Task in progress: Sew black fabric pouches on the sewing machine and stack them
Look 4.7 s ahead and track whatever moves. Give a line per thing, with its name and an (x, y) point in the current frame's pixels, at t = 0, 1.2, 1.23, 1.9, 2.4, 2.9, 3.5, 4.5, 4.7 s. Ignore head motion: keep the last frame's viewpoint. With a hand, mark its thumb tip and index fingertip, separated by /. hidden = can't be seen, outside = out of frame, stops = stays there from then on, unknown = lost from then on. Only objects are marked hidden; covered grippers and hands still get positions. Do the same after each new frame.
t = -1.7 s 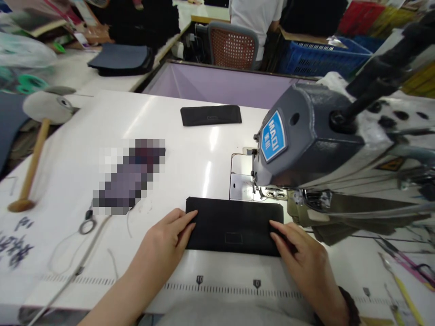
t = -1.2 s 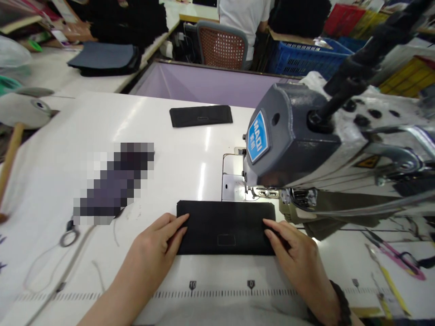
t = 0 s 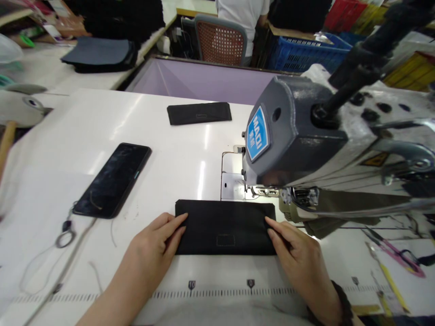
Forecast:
right hand: (274, 231)/(265, 220) (273, 234)/(264, 227) (274, 234)/(264, 227) (280, 250)/(264, 239) (276, 243)/(267, 230) (271, 236)/(265, 227) (271, 234)/(263, 224) (271, 232)/(264, 225) (270, 232)/(262, 218)

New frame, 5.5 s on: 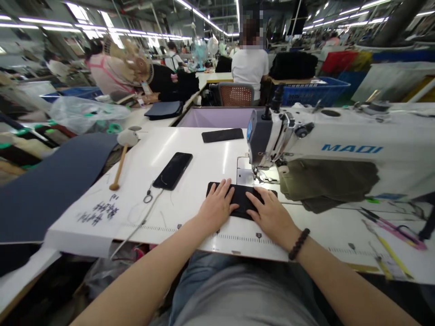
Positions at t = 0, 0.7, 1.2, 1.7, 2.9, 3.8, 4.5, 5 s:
black fabric pouch: (241, 200) (239, 200) (239, 192) (245, 175) (245, 168) (245, 166) (241, 158) (241, 157)
left hand: (237, 203)/(234, 188) (234, 206)/(224, 182) (237, 197)/(237, 189) (251, 191)/(251, 183) (252, 185)/(252, 176) (250, 191)/(252, 190) (251, 180)/(251, 181) (252, 178)/(251, 177)
right hand: (250, 209)/(248, 193) (246, 214)/(244, 194) (249, 213)/(253, 194) (264, 202)/(259, 201) (261, 194)/(257, 189) (261, 198)/(257, 193) (261, 191)/(257, 183) (261, 191)/(257, 182)

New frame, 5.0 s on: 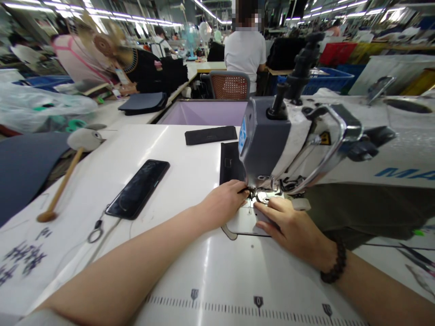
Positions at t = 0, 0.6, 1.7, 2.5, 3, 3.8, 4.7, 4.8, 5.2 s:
black fabric pouch: (232, 168) (230, 169) (210, 212) (213, 195) (213, 185) (212, 155) (235, 189) (235, 187) (236, 185)
left hand: (248, 200)/(247, 197) (247, 204)/(246, 200) (247, 241)/(244, 246) (241, 218)/(247, 215) (243, 206)/(251, 199) (196, 174)/(214, 147) (246, 215)/(247, 209) (247, 214)/(248, 207) (246, 213)/(248, 204)
right hand: (260, 221)/(254, 206) (261, 222)/(255, 207) (262, 247)/(256, 242) (261, 224)/(256, 215) (262, 222)/(256, 211) (263, 223)/(257, 214) (262, 229)/(255, 222) (261, 228)/(255, 220) (261, 228)/(255, 217)

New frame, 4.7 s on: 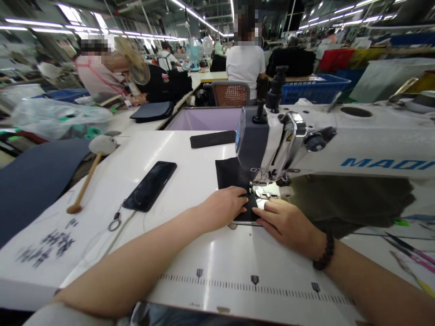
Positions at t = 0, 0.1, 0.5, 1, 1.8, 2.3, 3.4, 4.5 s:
black fabric pouch: (235, 185) (235, 183) (235, 181) (236, 180) (236, 179) (235, 179) (233, 168) (215, 210)
left hand: (245, 208)/(246, 203) (245, 206)/(246, 202) (244, 205)/(246, 199) (245, 204)/(248, 198) (245, 202)/(248, 197) (247, 210)/(247, 210) (246, 196)/(247, 194) (245, 232)/(247, 232)
right hand: (258, 219)/(253, 213) (258, 218)/(252, 212) (257, 218)/(252, 210) (257, 217)/(253, 209) (257, 216)/(253, 207) (257, 221)/(252, 213) (256, 215)/(252, 202) (259, 230)/(259, 230)

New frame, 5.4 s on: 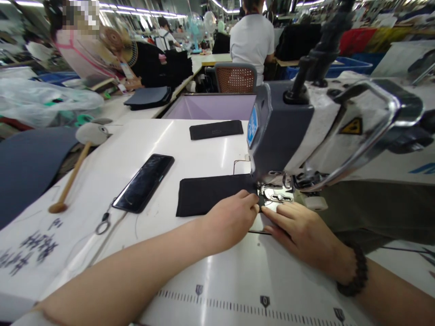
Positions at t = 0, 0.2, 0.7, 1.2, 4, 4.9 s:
black fabric pouch: (217, 194) (217, 190) (218, 181) (219, 180) (216, 140) (216, 140)
black fabric piece with olive lining: (381, 206) (381, 206) (381, 206) hidden (384, 211) (389, 287)
left hand: (251, 217)/(250, 220) (248, 214)/(250, 215) (250, 206)/(256, 201) (246, 203)/(246, 200) unknown
right hand: (267, 226)/(261, 211) (266, 224)/(261, 207) (267, 224)/(262, 207) (268, 226)/(261, 207) (355, 223)/(348, 229) outside

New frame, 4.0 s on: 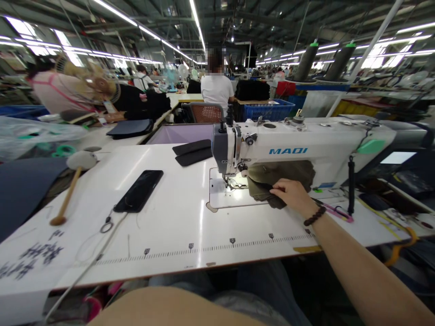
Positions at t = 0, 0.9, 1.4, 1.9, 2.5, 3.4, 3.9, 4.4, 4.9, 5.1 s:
black fabric piece with olive lining: (280, 177) (279, 205) (233, 242) (212, 213) (209, 204) (204, 203) stops
right hand: (273, 188)/(273, 193) (301, 234)/(300, 242) (270, 278)/(262, 276) (248, 217)/(243, 214) (241, 211)/(240, 198) (234, 211)/(234, 206) (233, 211)/(234, 207) (234, 208)/(232, 207) stops

